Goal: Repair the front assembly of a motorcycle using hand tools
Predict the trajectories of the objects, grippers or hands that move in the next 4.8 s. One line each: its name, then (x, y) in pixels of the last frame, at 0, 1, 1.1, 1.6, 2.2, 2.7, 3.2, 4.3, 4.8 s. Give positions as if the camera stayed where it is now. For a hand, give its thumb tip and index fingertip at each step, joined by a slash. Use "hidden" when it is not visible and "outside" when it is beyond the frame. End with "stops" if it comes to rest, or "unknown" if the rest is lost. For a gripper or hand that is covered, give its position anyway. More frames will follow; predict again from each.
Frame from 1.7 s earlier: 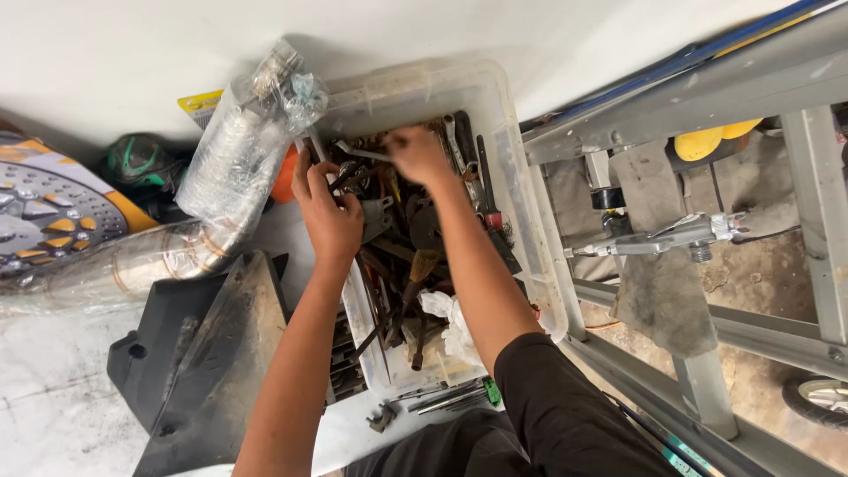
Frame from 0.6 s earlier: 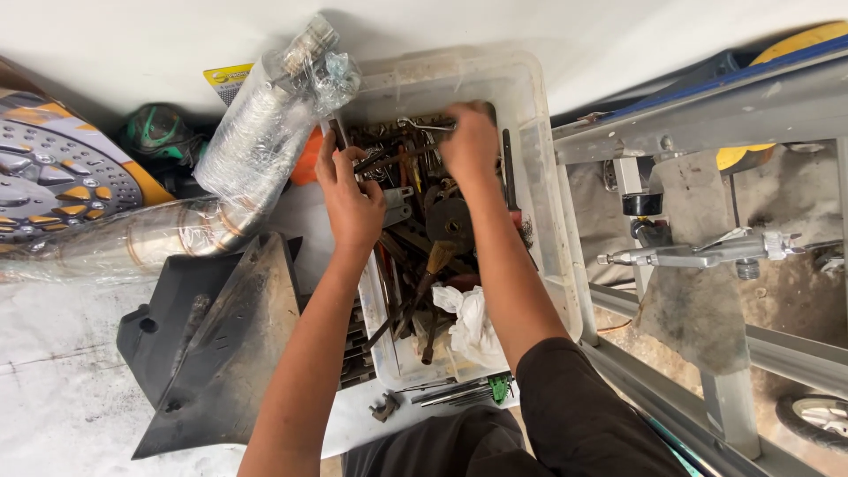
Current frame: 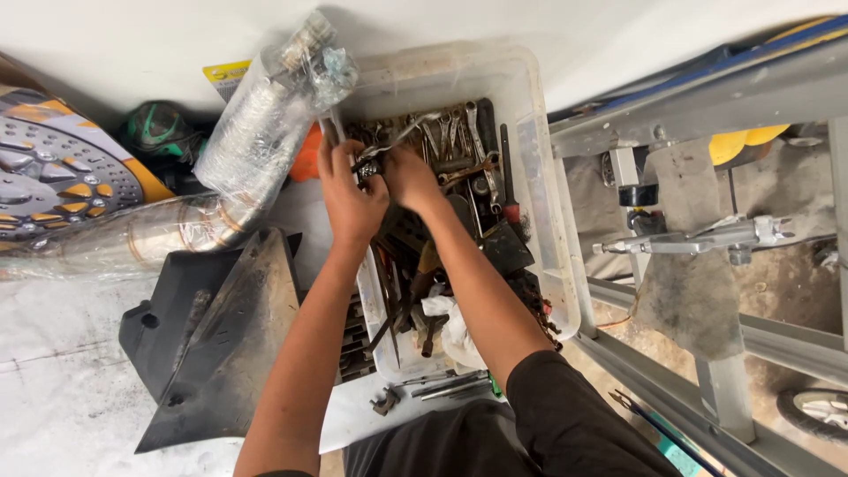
rusty open-end wrench: hidden hidden hidden hidden (448, 128) (447, 155) (481, 226) outside outside
shiny silver wrench: (395, 140) (396, 154) (397, 158) (401, 164) (427, 159) hidden hidden hidden hidden
left hand: (370, 176)/(359, 148) (368, 169)/(372, 154) (370, 170)/(372, 152) (370, 169)/(373, 151) (374, 169)/(375, 151) (380, 172)/(396, 147) (383, 251)/(415, 239) outside outside
right hand: (386, 164)/(384, 155) (419, 147)/(417, 123) (419, 149)/(416, 131) (443, 149)/(441, 150) (457, 115)/(468, 114) (513, 147)/(512, 156) (594, 212)/(574, 205) outside outside

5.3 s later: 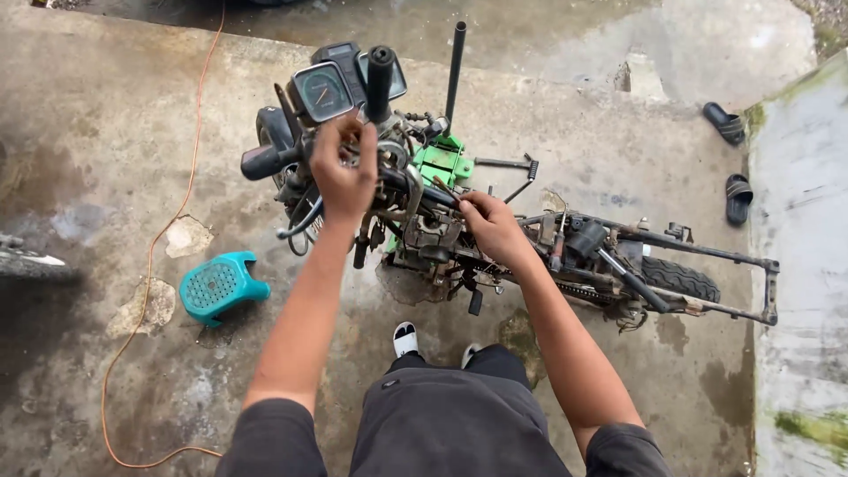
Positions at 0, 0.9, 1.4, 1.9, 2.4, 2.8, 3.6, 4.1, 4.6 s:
rusty open-end wrench: (453, 195) (438, 97) (434, 103) (447, 82) (434, 100) stops
motorcycle handlebar with black grip: (408, 183) (422, 166) (418, 166) (416, 168) (416, 169) (415, 169) (413, 171) stops
left hand: (372, 123)/(368, 128) (409, 73)/(403, 92) (402, 69)/(399, 92) (400, 71)/(398, 93) (400, 68)/(396, 93) (399, 67)/(396, 93) (391, 62)/(396, 87) (391, 59)/(396, 85) (394, 70)/(397, 95)
right hand: (465, 206)/(454, 203) (438, 102)/(440, 105) (440, 104)/(437, 106) (449, 83)/(445, 79) (437, 98)/(434, 95) (428, 102)/(433, 102) (425, 98)/(425, 102) (425, 104)/(425, 103) (425, 110)/(423, 109)

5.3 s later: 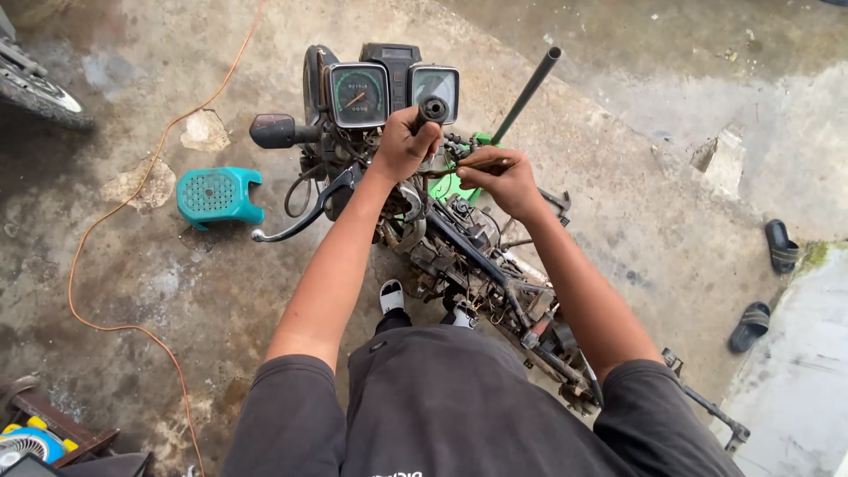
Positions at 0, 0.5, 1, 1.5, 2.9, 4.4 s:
rusty open-end wrench: (466, 167) (451, 175) (456, 163) (461, 150) (469, 109) hidden
motorcycle handlebar with black grip: (413, 212) (407, 202) (412, 209) (414, 170) (431, 153) (419, 218)
left hand: (442, 117)/(436, 144) (442, 128)/(430, 151) (478, 182)/(457, 170) (451, 86)/(441, 110) (467, 71)/(447, 87) (496, 210)/(500, 191)
right hand: (457, 172)/(462, 164) (463, 177)/(466, 174) (470, 192)/(478, 190) (465, 151)/(481, 159) (475, 110)/(495, 99) (496, 192)/(506, 191)

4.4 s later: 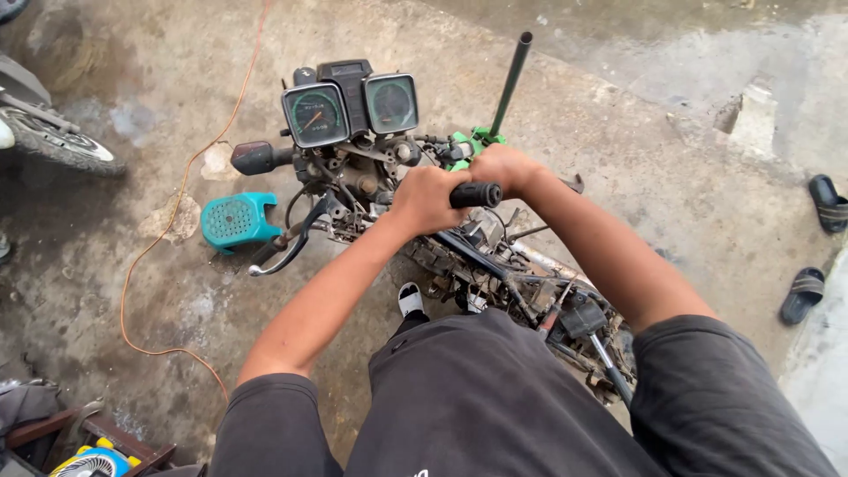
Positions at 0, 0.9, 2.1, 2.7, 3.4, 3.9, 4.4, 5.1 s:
motorcycle handlebar with black grip: (391, 225) (370, 252) (385, 223) (412, 236) (395, 215) (402, 210) stops
left hand: (465, 208)/(468, 189) (472, 234)/(453, 233) (470, 172)/(458, 188) (425, 109)/(429, 143) (394, 75)/(409, 121) (395, 69)/(410, 114) (392, 70)/(401, 120) (395, 66)/(400, 114)
right hand: (473, 188)/(484, 186) (438, 192)/(446, 193) (471, 195)/(483, 195) (432, 223)/(426, 198) (412, 209)/(424, 202) (415, 203)/(420, 202) (408, 220)/(410, 219) (411, 225)/(409, 226)

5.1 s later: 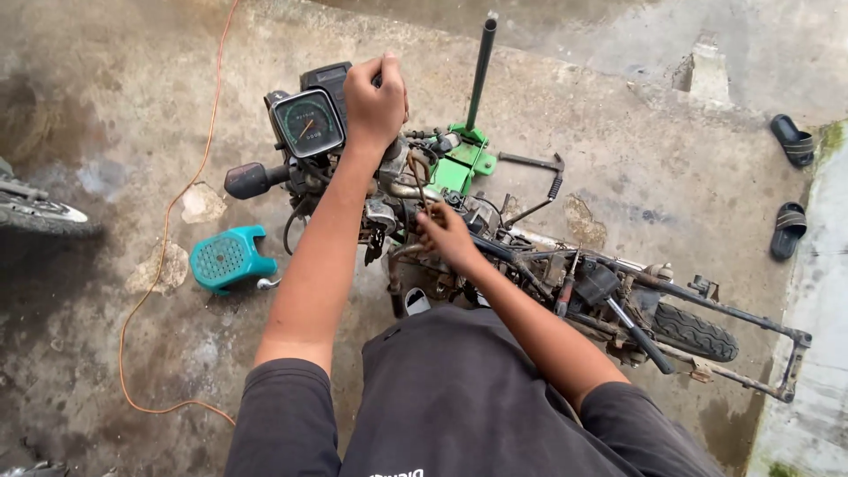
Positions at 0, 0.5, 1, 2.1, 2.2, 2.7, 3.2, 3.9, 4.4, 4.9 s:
rusty open-end wrench: (423, 193) (418, 169) hidden (421, 114) (411, 124) (420, 108) (412, 126) (412, 124) (424, 111) (413, 123)
motorcycle handlebar with black grip: (419, 196) (411, 197) (416, 213) (419, 183) stops
left hand: (389, 54)/(401, 101) (381, 52)/(395, 93) (359, 40)/(377, 80) (370, 17)/(387, 66) (368, 15)/(384, 66) (371, 13)/(386, 64) (371, 14)/(381, 61) (368, 17)/(383, 66) stops
right hand: (421, 217)/(418, 219) (414, 175)/(421, 192) (482, 242)/(484, 271) (396, 139)/(404, 136) (399, 115)/(406, 138) (402, 140)/(408, 127) (401, 123)/(401, 146) (400, 125)/(401, 145) (403, 145)/(411, 126) (399, 129)/(402, 146)

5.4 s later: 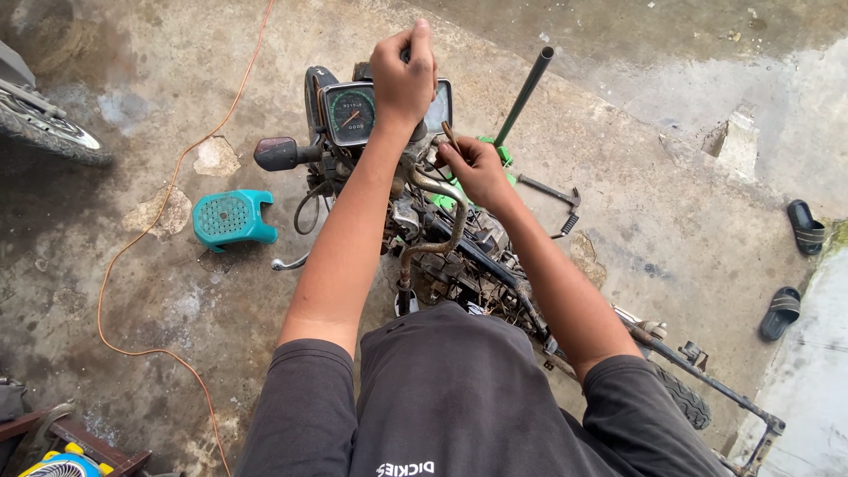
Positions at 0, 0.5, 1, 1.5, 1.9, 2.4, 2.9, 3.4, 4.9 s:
rusty open-end wrench: (452, 142) (442, 148) (444, 144) (444, 162) (497, 161) (481, 175) (447, 154) (424, 159) (477, 141)
motorcycle handlebar with black grip: (454, 199) (422, 188) (422, 187) (452, 209) (451, 190) (452, 194) (450, 186) (437, 187) (437, 197)
left hand: (422, 20)/(434, 77) (365, 34)/(398, 75) (369, 47)/(398, 79) (389, 51)/(393, 82) (396, 38)/(401, 61) (431, 46)/(429, 71) (356, 33)/(366, 62) (340, 35)/(348, 59) (358, 43)/(373, 73)
right hand: (438, 147)/(434, 162) (431, 145)/(431, 160) (420, 137)/(432, 168) (432, 163)/(456, 171) (472, 129)/(462, 145) (442, 144)/(450, 176) (436, 168)/(424, 170) (419, 166)/(410, 159) (494, 130)/(504, 113)

